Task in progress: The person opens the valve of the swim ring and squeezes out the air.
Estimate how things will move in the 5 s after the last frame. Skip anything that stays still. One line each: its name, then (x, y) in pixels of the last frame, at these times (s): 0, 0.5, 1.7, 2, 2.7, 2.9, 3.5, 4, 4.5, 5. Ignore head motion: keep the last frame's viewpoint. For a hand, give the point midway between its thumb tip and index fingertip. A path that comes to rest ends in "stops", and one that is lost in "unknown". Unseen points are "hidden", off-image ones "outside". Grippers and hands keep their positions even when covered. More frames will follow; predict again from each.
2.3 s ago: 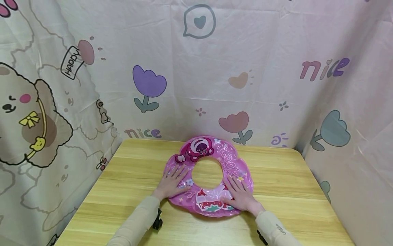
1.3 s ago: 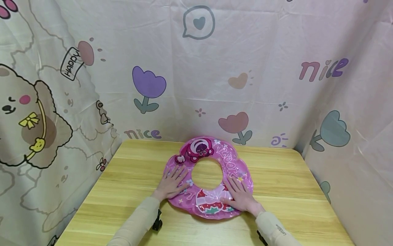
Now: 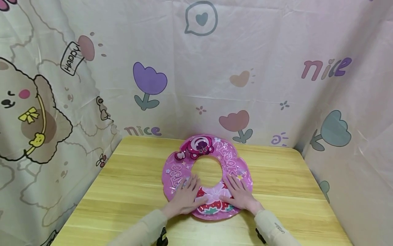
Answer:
left hand: (199, 190) (199, 193) (192, 193) (190, 190) (189, 189) (189, 189) (188, 187) (185, 180) stops

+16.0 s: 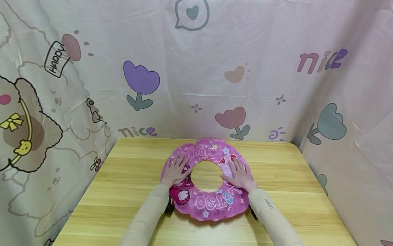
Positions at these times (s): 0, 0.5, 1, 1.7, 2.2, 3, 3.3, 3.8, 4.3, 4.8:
right hand: (222, 169) (221, 166) (221, 164) stops

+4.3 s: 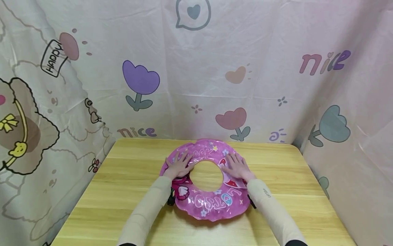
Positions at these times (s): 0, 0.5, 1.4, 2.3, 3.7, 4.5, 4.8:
left hand: (189, 160) (194, 187) (198, 196) (175, 184) (181, 170) (188, 190) (183, 178)
right hand: (221, 161) (224, 174) (217, 189) (219, 191) (215, 182) unknown

